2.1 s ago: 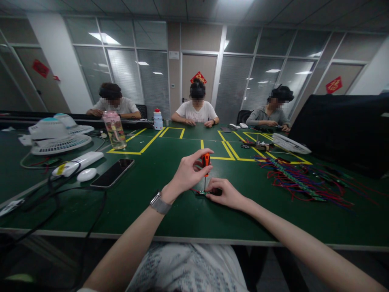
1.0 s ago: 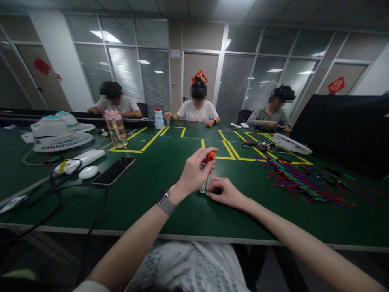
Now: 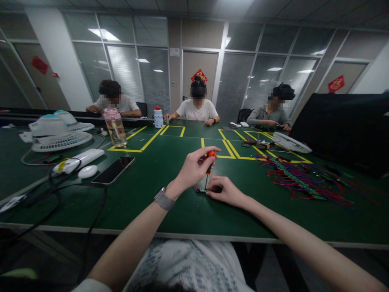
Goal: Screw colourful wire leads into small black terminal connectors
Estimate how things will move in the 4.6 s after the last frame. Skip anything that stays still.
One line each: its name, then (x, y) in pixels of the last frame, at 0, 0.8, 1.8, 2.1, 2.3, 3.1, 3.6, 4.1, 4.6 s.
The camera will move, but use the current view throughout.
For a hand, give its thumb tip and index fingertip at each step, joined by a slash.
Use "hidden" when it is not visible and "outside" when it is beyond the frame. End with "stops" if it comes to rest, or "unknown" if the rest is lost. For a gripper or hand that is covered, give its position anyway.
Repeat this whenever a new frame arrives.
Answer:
left hand: (216, 158)/(222, 151) (217, 158)/(220, 152) (214, 158)/(220, 148) (214, 157)/(213, 154) (208, 153)/(217, 148) (210, 154)/(215, 148) (207, 153)/(213, 145) (208, 155)/(214, 143) (210, 156)/(212, 149)

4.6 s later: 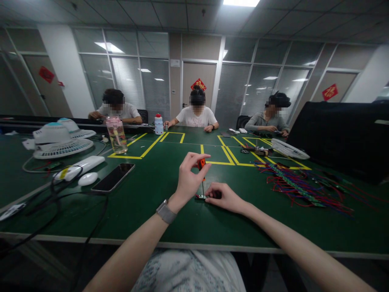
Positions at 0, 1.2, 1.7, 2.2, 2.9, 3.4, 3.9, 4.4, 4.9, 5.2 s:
left hand: (209, 163)/(210, 156) (205, 162)/(210, 157) (210, 164)/(210, 158) (205, 162)/(209, 152) (206, 162)/(208, 153) (206, 161)/(209, 152) (201, 159)/(208, 150) (208, 163)/(211, 155) (211, 164)/(210, 154) (206, 162)/(211, 151)

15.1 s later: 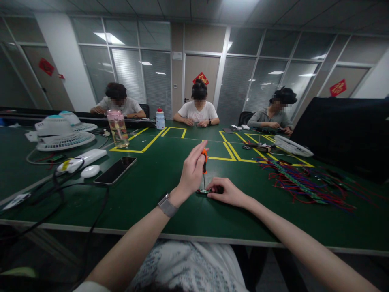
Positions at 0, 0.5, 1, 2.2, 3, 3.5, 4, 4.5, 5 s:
left hand: (204, 155)/(209, 142) (213, 159)/(215, 150) (213, 160)/(214, 149) (208, 157)/(209, 145) (208, 156)/(209, 148) (202, 154)/(207, 145) (202, 154)/(210, 147) (206, 155)/(212, 149) (204, 155)/(208, 146)

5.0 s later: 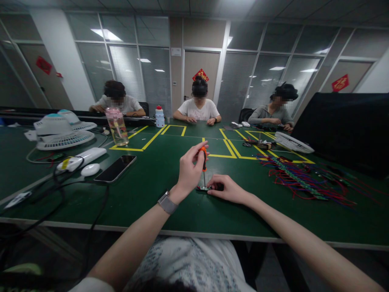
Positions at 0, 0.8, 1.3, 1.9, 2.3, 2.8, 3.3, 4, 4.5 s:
left hand: (204, 152)/(208, 143) (210, 155)/(211, 144) (209, 154)/(212, 147) (208, 154)/(210, 144) (203, 152)/(211, 145) (206, 153)/(213, 146) (211, 155)/(213, 147) (213, 157)/(212, 149) (210, 155)/(209, 144)

